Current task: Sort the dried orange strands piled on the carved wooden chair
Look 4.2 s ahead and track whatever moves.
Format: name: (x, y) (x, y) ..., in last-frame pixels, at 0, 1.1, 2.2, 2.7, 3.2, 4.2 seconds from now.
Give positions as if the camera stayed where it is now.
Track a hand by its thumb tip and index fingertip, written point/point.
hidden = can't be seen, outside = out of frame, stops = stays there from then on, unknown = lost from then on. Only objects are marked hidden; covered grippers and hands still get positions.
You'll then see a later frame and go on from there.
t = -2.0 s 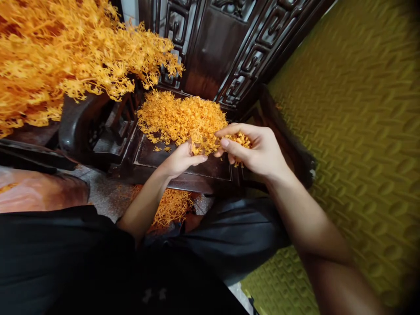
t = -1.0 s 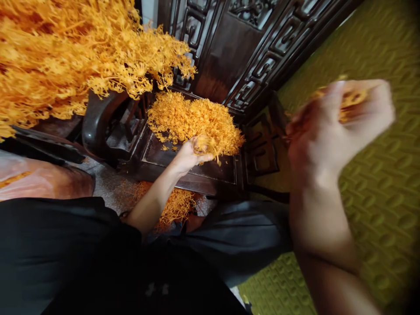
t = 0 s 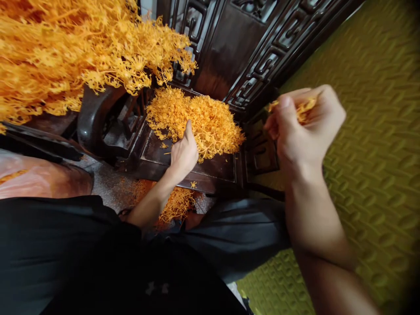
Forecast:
orange branching sprig: (204, 147) (207, 147) (211, 151) (209, 154) (199, 146) (168, 142)
handful of orange florets: (302, 108) (300, 114) (236, 144) (245, 142) (261, 139) hidden
left hand: (190, 146)/(189, 120) (190, 149)/(192, 121) (199, 150)/(196, 119) (204, 154)/(197, 118) (191, 143)/(185, 116) (165, 137)/(150, 104)
right hand: (265, 109)/(265, 112) (276, 111)/(276, 118) (224, 147)/(218, 145) (214, 150)/(209, 148) (248, 130)/(246, 136) (247, 85)/(255, 69)

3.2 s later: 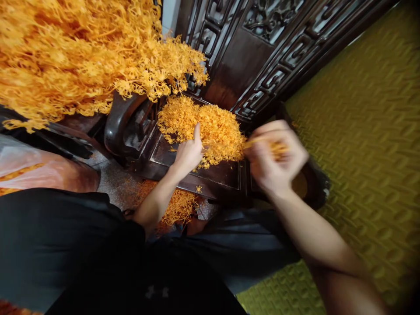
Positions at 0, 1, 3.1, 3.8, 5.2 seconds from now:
orange branching sprig: (208, 152) (179, 146) hidden hidden hidden
left hand: (200, 149)/(197, 123) (176, 142)/(166, 111) (187, 212)/(184, 205) unknown
right hand: (263, 141)/(260, 146) (257, 99)/(265, 86) unknown

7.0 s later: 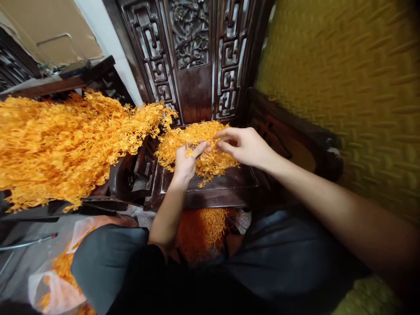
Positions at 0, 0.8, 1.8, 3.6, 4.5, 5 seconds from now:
orange branching sprig: (209, 151) (206, 154) (205, 148) (204, 144) (185, 142) (207, 158)
left hand: (208, 142)/(204, 142) (199, 145)/(202, 141) (210, 146)/(210, 135) (204, 153)/(203, 150) (197, 149)/(194, 153) (213, 168)/(210, 167)
right hand: (217, 146)/(212, 142) (212, 144)/(209, 144) (197, 137)/(208, 138) (240, 104)/(249, 107) (200, 120)/(201, 112) (193, 151)/(190, 132)

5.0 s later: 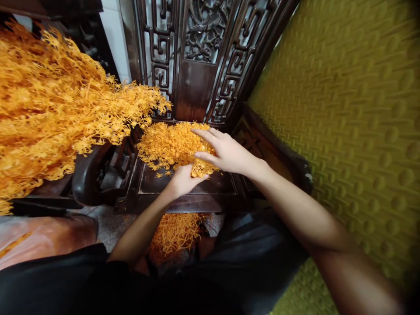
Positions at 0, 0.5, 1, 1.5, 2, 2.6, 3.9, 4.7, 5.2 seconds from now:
orange branching sprig: (202, 164) (197, 175) (199, 174) (194, 171) (199, 163) (196, 159) (176, 151) (173, 157) (164, 152)
left hand: (208, 175)/(204, 172) (197, 191)/(193, 198) (200, 188)/(194, 196) (193, 182)/(187, 192) (200, 178)/(189, 187) (199, 168)/(192, 178) (188, 161)/(174, 172) (184, 167)/(176, 180) (178, 166)/(173, 179)
right hand: (196, 155)/(193, 133) (238, 113)/(231, 125) (196, 155)/(202, 160) (216, 131)/(215, 134) (207, 127)/(208, 136) (196, 136)/(205, 147) (224, 118)/(226, 129) (223, 118)/(225, 126) (232, 109)/(231, 125)

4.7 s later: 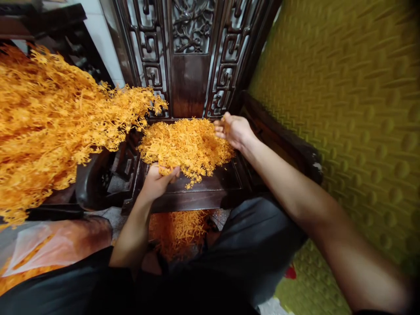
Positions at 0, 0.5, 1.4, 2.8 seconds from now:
orange branching sprig: (168, 158) (158, 154) (185, 164) (171, 145)
left hand: (179, 168)/(174, 181) (172, 167)/(170, 180) (191, 177)/(182, 185) (179, 152)/(179, 164)
right hand: (218, 111)/(222, 120) (224, 101)/(226, 118) (202, 135)/(202, 136) (202, 137)/(198, 140)

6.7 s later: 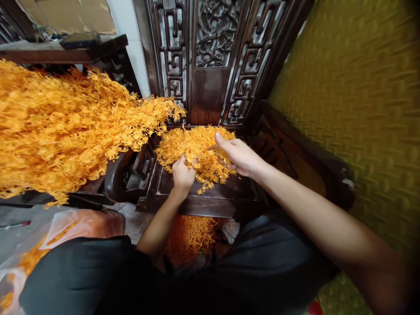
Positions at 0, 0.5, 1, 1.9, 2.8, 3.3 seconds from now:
left hand: (194, 159)/(194, 158) (198, 159)/(198, 165) (196, 159)/(197, 159) (202, 163)/(191, 171) (202, 163)/(192, 173) (208, 160)/(198, 171)

